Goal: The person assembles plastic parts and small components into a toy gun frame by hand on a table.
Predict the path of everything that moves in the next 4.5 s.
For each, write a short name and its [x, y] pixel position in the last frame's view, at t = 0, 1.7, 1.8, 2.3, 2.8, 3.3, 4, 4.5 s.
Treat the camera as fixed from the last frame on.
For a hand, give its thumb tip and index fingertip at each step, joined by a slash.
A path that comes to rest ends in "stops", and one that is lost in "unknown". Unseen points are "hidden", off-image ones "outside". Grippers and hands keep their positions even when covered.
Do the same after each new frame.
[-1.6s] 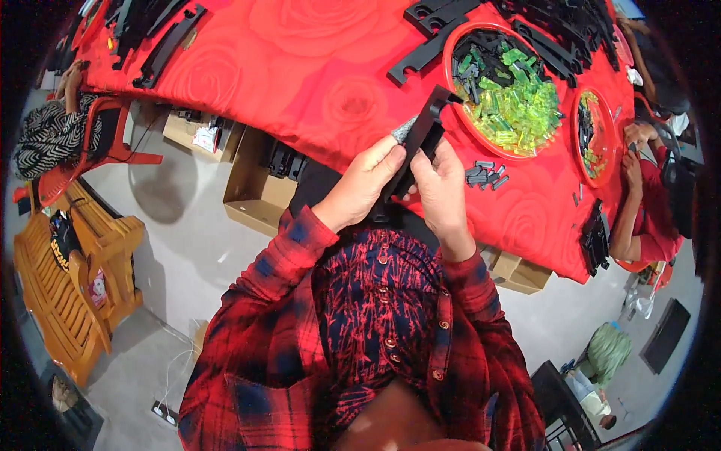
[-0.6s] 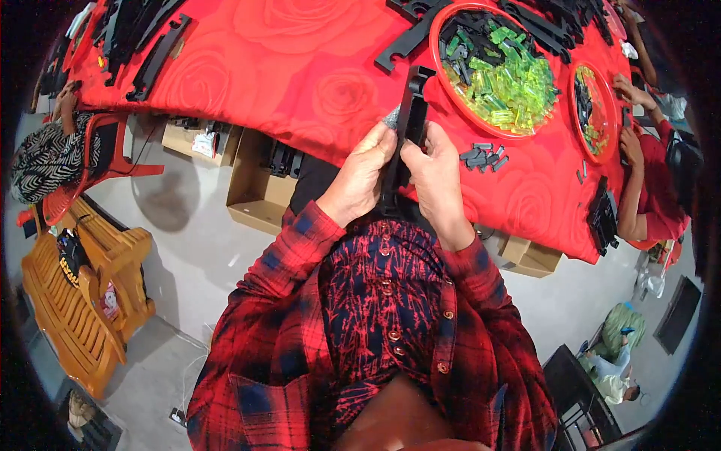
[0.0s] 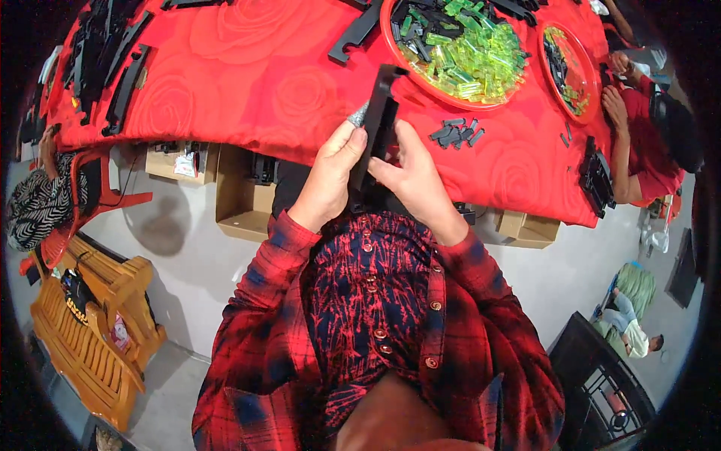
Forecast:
long black plastic toy gun frame: [373, 133] [386, 177] [387, 178] [383, 177] [380, 171] [383, 173] [390, 170] [380, 173]
small dark gray strip: hidden [466, 153] [461, 156] [419, 190] [419, 181] [425, 179] [438, 178] [411, 187]
left hand: [358, 125]/[371, 108] [400, 199]/[406, 170] [401, 199]/[408, 171] [399, 184]/[408, 171] [403, 191]/[403, 160] [368, 154]/[403, 166] [372, 158]/[402, 160] [388, 171]/[405, 163]
right hand: [374, 152]/[379, 121] [475, 160]/[480, 158] [472, 164]/[476, 162] [432, 194]/[434, 191] [432, 181]/[431, 169] [440, 170]/[429, 167] [440, 179]/[427, 172] [426, 189]/[428, 182]

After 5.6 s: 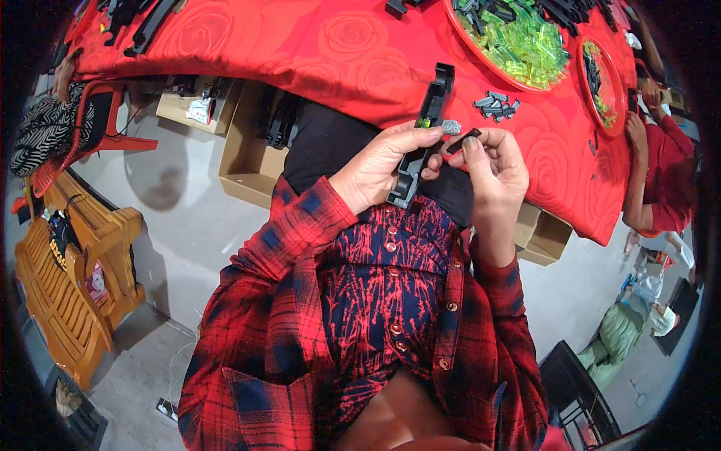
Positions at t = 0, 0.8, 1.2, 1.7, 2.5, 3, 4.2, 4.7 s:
long black plastic toy gun frame: [422, 133] [424, 129] [423, 128] [420, 125] [428, 132] [433, 133] [440, 126] [444, 123]
small dark gray strip: [462, 141] [477, 141] [474, 142] [452, 139] [463, 148] [479, 133] [444, 108] hidden
left hand: [436, 130]/[448, 133] [436, 129]/[449, 125] [436, 129]/[448, 124] [438, 126]/[444, 123] [448, 141]/[458, 131] [421, 109]/[455, 127] [428, 107]/[452, 119] [447, 125]/[458, 130]
right hand: [467, 140]/[468, 136] [489, 149]/[465, 138] [485, 146]/[461, 132] [466, 147]/[450, 129] [481, 139]/[474, 134] [503, 129]/[498, 120] [448, 105]/[450, 105] [454, 109]/[456, 110]

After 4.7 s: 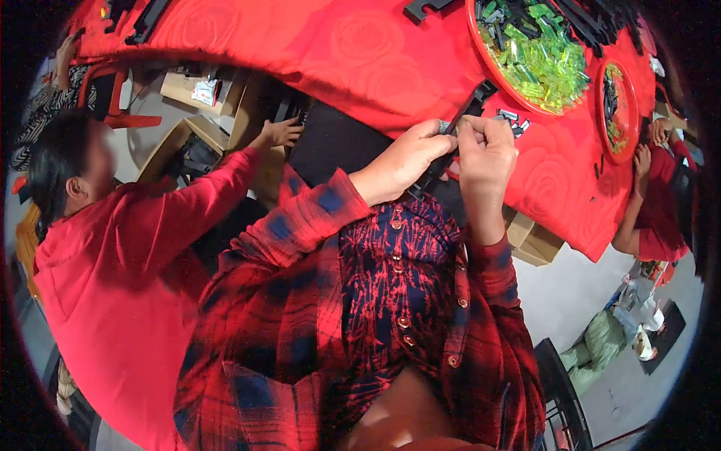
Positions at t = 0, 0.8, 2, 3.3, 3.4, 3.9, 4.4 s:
long black plastic toy gun frame: [451, 135] [458, 133] [455, 142] [437, 158] [434, 152] [452, 88] [416, 93]
left hand: [454, 139]/[464, 143] [450, 147]/[452, 147] [446, 151]/[449, 158] [437, 157]/[451, 155] [427, 120]/[449, 125] [382, 79]/[429, 74] [425, 100]/[423, 77]
right hand: [462, 123]/[465, 124] [483, 133]/[489, 119] [444, 159]/[468, 129] [509, 141]/[506, 122] [513, 143]/[505, 128] [505, 150]/[507, 136] [424, 167]/[456, 147]

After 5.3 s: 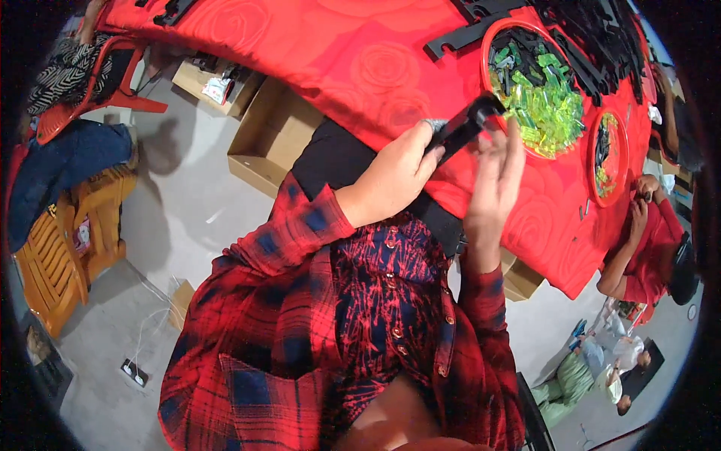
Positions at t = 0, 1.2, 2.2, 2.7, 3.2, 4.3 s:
long black plastic toy gun frame: [447, 138] [435, 178] [417, 160] [434, 125] stops
left hand: [442, 149]/[439, 135] [423, 137]/[447, 179] [425, 164]/[423, 158] [427, 142]/[422, 114] [428, 143]/[425, 113] [420, 145]/[427, 110]
right hand: [492, 148]/[506, 120] [503, 136]/[491, 124] [475, 117]/[464, 107] [548, 100]/[549, 86] [562, 115]/[571, 113] [546, 77]/[549, 74]

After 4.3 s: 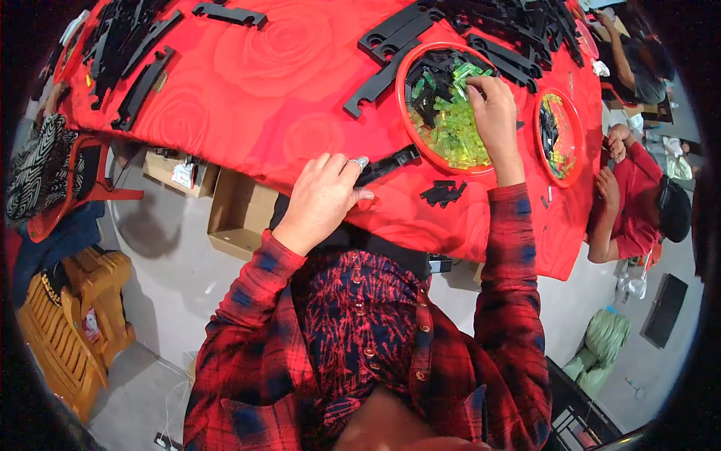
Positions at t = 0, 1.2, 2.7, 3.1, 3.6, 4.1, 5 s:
small translucent green plastic piece: [467, 83] [390, 166] [390, 167] [389, 167] [388, 169] [433, 164] [419, 175]
left hand: [365, 197]/[362, 163] [364, 175]/[350, 166] [367, 173]/[350, 161] [369, 175]/[352, 163] [370, 174]/[353, 162] [359, 168]/[368, 152] [360, 185]/[367, 161]
right hand: [471, 89]/[474, 84] [393, 169]/[396, 160] [391, 170]/[391, 160] [393, 171]/[392, 162] [391, 172]/[389, 164] [437, 170]/[439, 158] [430, 174]/[435, 162]

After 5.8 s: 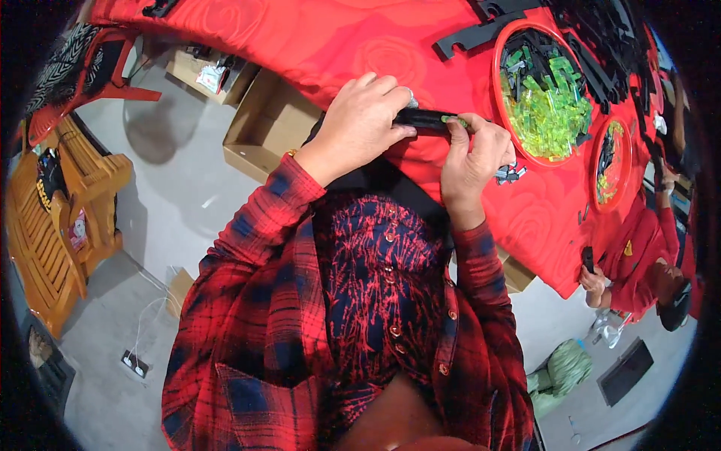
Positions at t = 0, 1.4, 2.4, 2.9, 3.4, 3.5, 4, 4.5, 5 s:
long black plastic toy gun frame: [412, 118] [414, 118] [435, 152] [439, 169] [445, 170] [444, 171] [437, 175] [432, 162] [437, 135]
left hand: [409, 131]/[397, 109] [411, 133]/[400, 107] [426, 169]/[435, 140] [430, 177]/[448, 168] [439, 177]/[425, 180] [441, 177]/[432, 184] [440, 178]/[434, 185] [428, 147]/[443, 157] [432, 144]/[442, 143]
right hand: [447, 123]/[459, 117] [466, 120]/[474, 114] [519, 132]/[504, 125] [523, 130]/[508, 125] [497, 129]/[495, 123] [495, 130]/[494, 124] [490, 137]/[486, 135] [485, 144]/[506, 123] [427, 171]/[450, 134]

